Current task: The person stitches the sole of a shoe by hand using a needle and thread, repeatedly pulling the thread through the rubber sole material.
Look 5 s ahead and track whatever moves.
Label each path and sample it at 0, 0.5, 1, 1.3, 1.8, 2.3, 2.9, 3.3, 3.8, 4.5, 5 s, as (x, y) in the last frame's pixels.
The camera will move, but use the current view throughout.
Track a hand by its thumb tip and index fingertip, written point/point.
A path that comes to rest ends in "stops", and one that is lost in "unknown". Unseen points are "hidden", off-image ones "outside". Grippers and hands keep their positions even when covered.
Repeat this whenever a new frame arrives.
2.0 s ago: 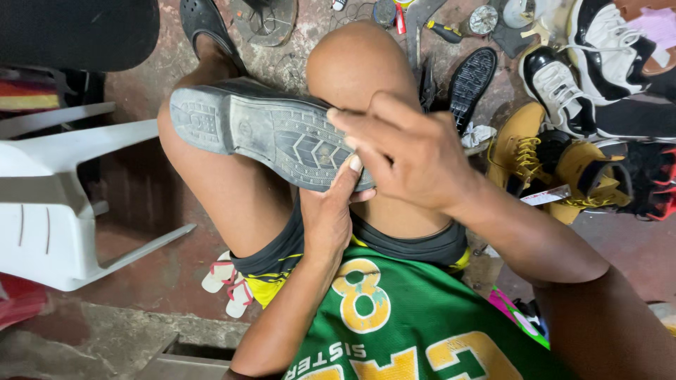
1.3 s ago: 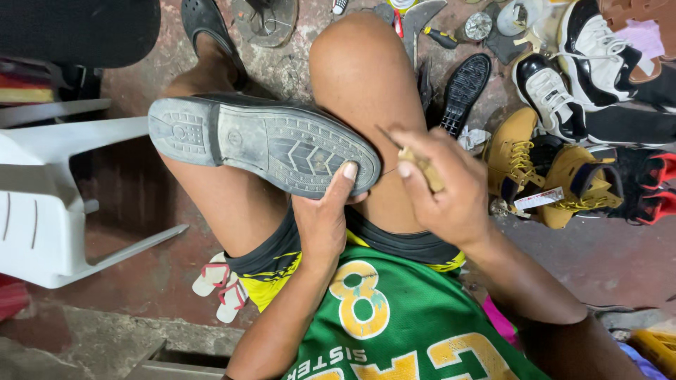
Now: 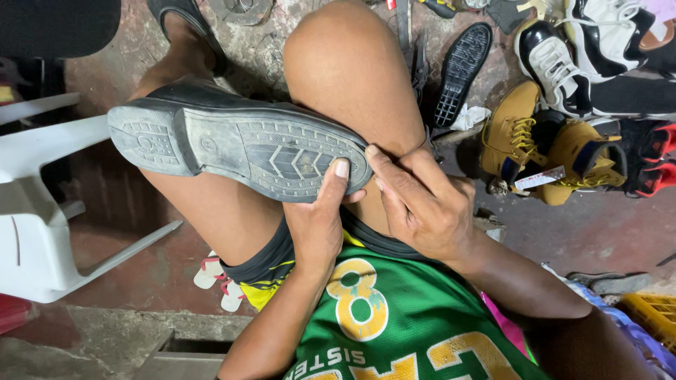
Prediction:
black shoe with grey rubber sole: (239, 145) (241, 148) (238, 148) (255, 152) (244, 153) (241, 148) (243, 145) (243, 147) (245, 146) (248, 145) (267, 149)
wooden-handled awl: (404, 184) (395, 172) (378, 163) (371, 140) (413, 201) (409, 204) (411, 203) (403, 187) (396, 172) (373, 155) (410, 162)
left hand: (341, 166)/(336, 154) (343, 165)/(337, 150) (339, 167)/(335, 149) (349, 179)/(341, 157) (335, 172)/(331, 156) (337, 170)/(334, 157) (345, 175)/(345, 165) (347, 172)/(343, 156) (346, 167)/(343, 150) (348, 169)/(340, 147) (338, 181)/(337, 162)
right hand: (385, 176)/(372, 150) (383, 167)/(361, 142) (364, 158)/(339, 131) (352, 135)/(332, 107) (397, 192)/(385, 165) (393, 198)/(381, 166) (396, 199)/(382, 167) (385, 182)/(372, 153) (386, 170)/(360, 142) (362, 154)/(336, 128) (398, 153)/(383, 122)

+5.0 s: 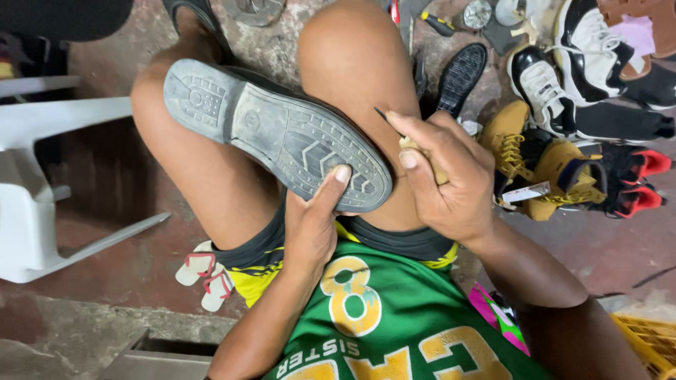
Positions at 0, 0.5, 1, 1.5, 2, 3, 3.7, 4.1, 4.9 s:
wooden-handled awl: (418, 154) (410, 207) (402, 198) (393, 175) (374, 160) (410, 213) (416, 213) (404, 200) (393, 176)
left hand: (343, 172)/(342, 155) (348, 178)/(351, 169) (350, 176)/(348, 164) (353, 177)/(349, 164) (357, 178)/(352, 163) (357, 186)/(351, 171) stops
right hand: (407, 146)/(397, 115) (393, 197)/(383, 168) (383, 185)/(374, 160) (381, 170)/(368, 144) (366, 156)/(343, 126) (397, 202)/(384, 172) (400, 203)/(390, 175) (390, 190)/(379, 161) (383, 172)/(366, 143)

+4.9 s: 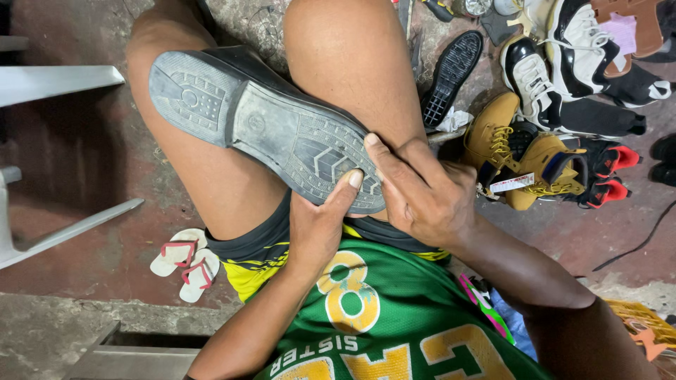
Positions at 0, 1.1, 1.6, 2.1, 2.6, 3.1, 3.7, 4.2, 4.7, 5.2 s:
black shoe with grey rubber sole: (267, 127) (278, 139) (287, 150) (279, 139) (280, 138) (279, 137) (278, 138) (280, 138) (293, 140) (290, 142)
wooden-handled awl: (399, 175) (389, 194) (393, 186) (407, 205) (396, 193) (394, 175) (383, 162) (377, 154) (351, 141) (399, 180)
left hand: (356, 179)/(352, 165) (333, 179)/(334, 156) (342, 192)/(345, 173) (334, 180)/(337, 161) (340, 178)/(338, 158) (340, 175)/(332, 151) (337, 171)/(330, 146) (339, 171)/(332, 147) (346, 176)/(341, 152) (345, 181)/(343, 164)
right hand: (387, 170)/(373, 140) (373, 184)/(360, 152) (375, 179)/(356, 153) (389, 191)/(376, 163) (382, 182)/(372, 156) (380, 168)/(367, 142) (379, 166)/(351, 131) (379, 164)/(345, 128) (351, 153)/(319, 116) (383, 172)/(363, 145)

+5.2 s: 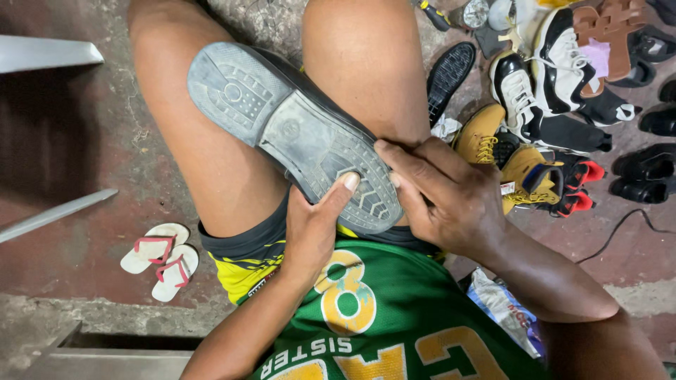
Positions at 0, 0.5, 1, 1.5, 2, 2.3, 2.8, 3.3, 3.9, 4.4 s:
black shoe with grey rubber sole: (297, 137) (293, 135) (293, 132) (295, 128) (278, 128) (266, 130) (247, 142) (303, 105) (339, 157) (372, 194)
wooden-handled awl: (415, 182) (399, 178) (380, 159) (348, 135) (446, 122) (446, 136) (433, 130) (459, 150) (463, 133) (438, 155)
left hand: (352, 180)/(348, 163) (351, 177)/(345, 159) (351, 174)/(342, 154) (350, 171)/(345, 151) (321, 151)/(324, 130) (317, 148)/(319, 123) (326, 171)/(319, 131) (347, 132)/(353, 110) (410, 230)/(418, 221) (404, 199)/(374, 144)
right hand: (398, 173)/(384, 145) (387, 172)/(373, 142) (373, 152)/(351, 124) (344, 140)/(318, 103) (451, 132)/(435, 113) (427, 141)/(430, 118) (381, 140)/(409, 99) (425, 157)/(448, 127) (446, 146)/(446, 116) (414, 168)/(411, 134)

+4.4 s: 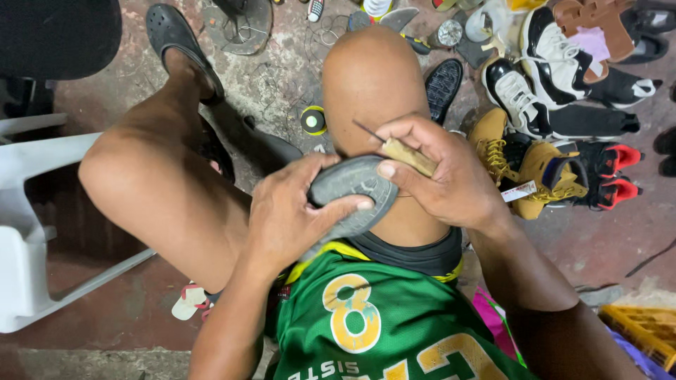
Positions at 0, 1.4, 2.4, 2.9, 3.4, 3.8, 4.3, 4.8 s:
black shoe with grey rubber sole: (346, 201) (340, 192) (335, 192) (337, 191) (340, 194) stops
wooden-handled awl: (404, 154) (405, 196) (396, 186) (407, 185) (405, 182) (400, 178) (399, 173) (394, 168)
left hand: (370, 200)/(339, 157) (361, 185)/(332, 162) (359, 185)/(336, 170) (358, 185)/(338, 168) (363, 190)/(339, 175) stops
right hand: (382, 170)/(376, 141) (394, 196)/(386, 164) (382, 183)/(374, 157) (398, 188)/(384, 160) (393, 176)/(378, 155) (393, 178)/(374, 158) (393, 175)/(371, 155) (388, 169)/(361, 156)

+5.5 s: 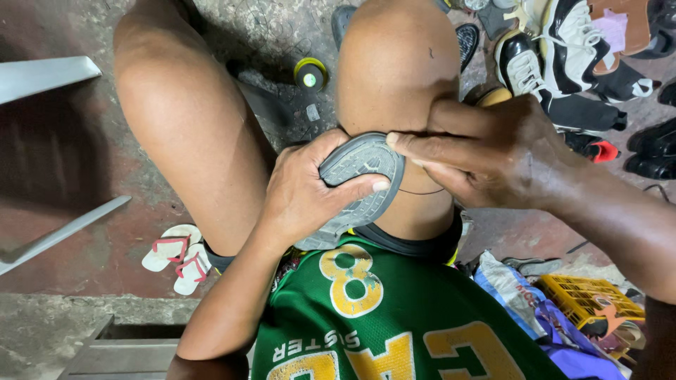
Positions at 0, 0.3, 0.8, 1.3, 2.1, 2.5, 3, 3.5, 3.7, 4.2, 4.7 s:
black shoe with grey rubber sole: (357, 185) (361, 189) (359, 188) (357, 190) (362, 182) (356, 189) (348, 174) (356, 172) stops
wooden-handled awl: (430, 155) (435, 175) (429, 162) (422, 155) (435, 199) (437, 204) (436, 191) (428, 187) (427, 181) (426, 172) (425, 164)
left hand: (382, 183)/(360, 159) (386, 188)/(362, 161) (385, 190)/(360, 162) (385, 190)/(359, 159) (385, 205)/(370, 147) (347, 176)/(347, 168) (372, 171)/(347, 131) (382, 166)/(347, 130) (383, 168)/(346, 132) (383, 172)/(348, 139) (381, 172)/(348, 140)
right hand: (421, 159)/(395, 144) (440, 182)/(412, 156) (423, 163)/(394, 147) (434, 160)/(393, 146) (416, 203)/(410, 183) (414, 211)/(407, 185) (421, 180)/(413, 148) (412, 183)/(413, 147) (413, 174)/(411, 140) (416, 167)/(408, 135) (423, 166)/(401, 133)

